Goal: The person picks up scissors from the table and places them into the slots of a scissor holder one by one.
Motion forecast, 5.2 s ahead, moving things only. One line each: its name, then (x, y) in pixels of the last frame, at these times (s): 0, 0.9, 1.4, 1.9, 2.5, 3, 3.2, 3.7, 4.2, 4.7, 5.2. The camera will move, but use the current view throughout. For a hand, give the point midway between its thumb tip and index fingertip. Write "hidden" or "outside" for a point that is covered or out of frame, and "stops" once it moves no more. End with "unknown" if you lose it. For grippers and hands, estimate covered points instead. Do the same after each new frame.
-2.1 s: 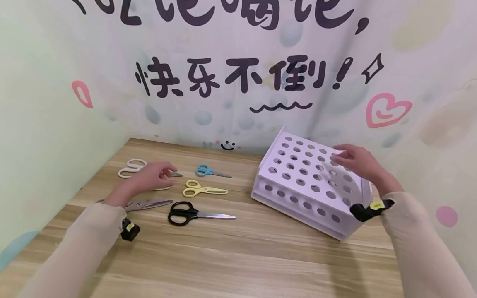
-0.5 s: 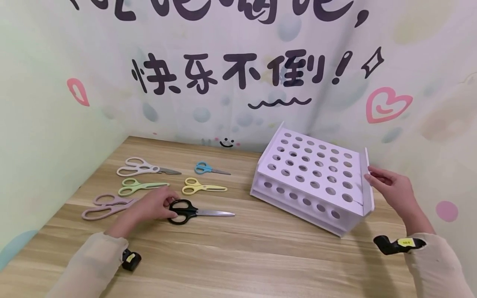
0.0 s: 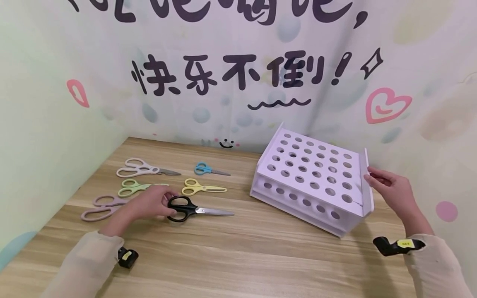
black-handled scissors: (196, 210) (203, 199) (211, 194) (223, 166) (266, 125) (281, 126) (278, 128) (279, 146) (280, 155) stops
left hand: (178, 205) (186, 185) (199, 178) (223, 142) (269, 97) (283, 99) (282, 104) (286, 126) (287, 140) (287, 141) (276, 132)

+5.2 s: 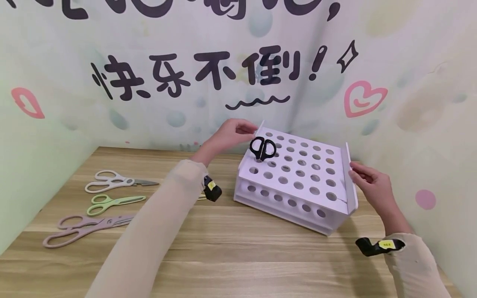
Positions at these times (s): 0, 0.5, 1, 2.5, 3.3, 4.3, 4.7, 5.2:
yellow scissors: (201, 198) (201, 198) (201, 198) (178, 198) (177, 196) (181, 186) (187, 184) (192, 176)
left hand: (255, 133) (218, 137) (187, 155) (168, 194) (167, 192) (177, 172) (183, 171) (195, 161)

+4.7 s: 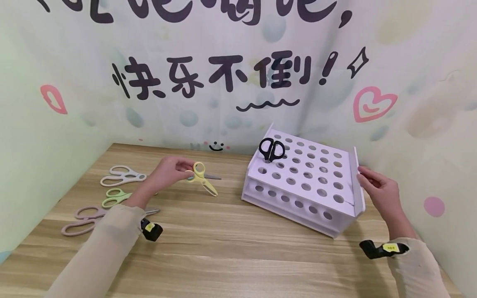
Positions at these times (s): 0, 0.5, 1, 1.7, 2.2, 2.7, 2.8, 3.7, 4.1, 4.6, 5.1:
yellow scissors: (203, 180) (210, 171) (228, 147) (255, 131) (276, 133) (295, 143) (296, 146) (299, 161) (299, 166) stops
left hand: (194, 169) (206, 159) (223, 132) (254, 114) (275, 116) (295, 126) (298, 129) (304, 152) (303, 158) (300, 163) (298, 161)

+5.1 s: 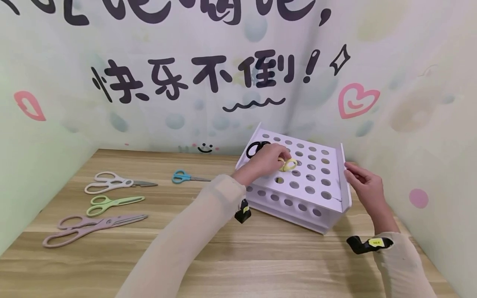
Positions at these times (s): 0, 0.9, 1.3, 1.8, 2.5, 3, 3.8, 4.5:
left hand: (285, 160) (275, 157) (244, 157) (191, 162) (120, 174) (77, 203) (65, 227) (67, 225)

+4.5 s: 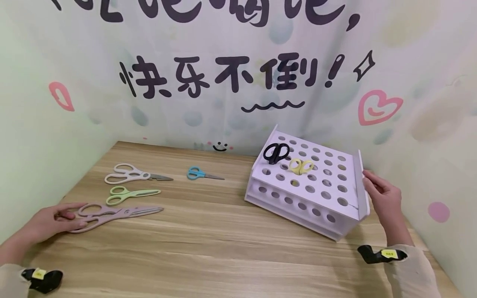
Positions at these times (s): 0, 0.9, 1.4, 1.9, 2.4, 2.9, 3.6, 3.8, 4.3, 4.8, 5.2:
large mauve kitchen scissors: (116, 214) (106, 211) (108, 201) (119, 192) (154, 176) (207, 157) (270, 144) (282, 145) (312, 141) (326, 155) (331, 165)
left hand: (90, 213) (72, 201) (70, 192) (84, 177) (129, 159) (182, 135) (252, 115) (270, 114) (308, 108) (331, 123) (340, 140)

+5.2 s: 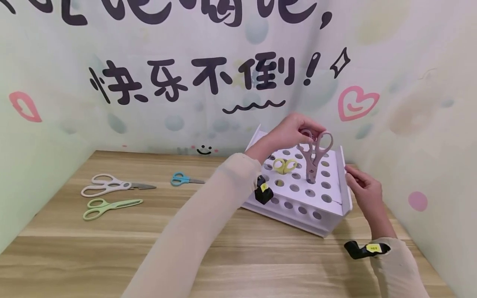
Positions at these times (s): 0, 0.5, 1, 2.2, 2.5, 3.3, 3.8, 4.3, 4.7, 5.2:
left hand: (319, 137) (325, 146) (326, 150) (278, 126) (237, 129) (175, 155) (169, 171) (177, 177) stops

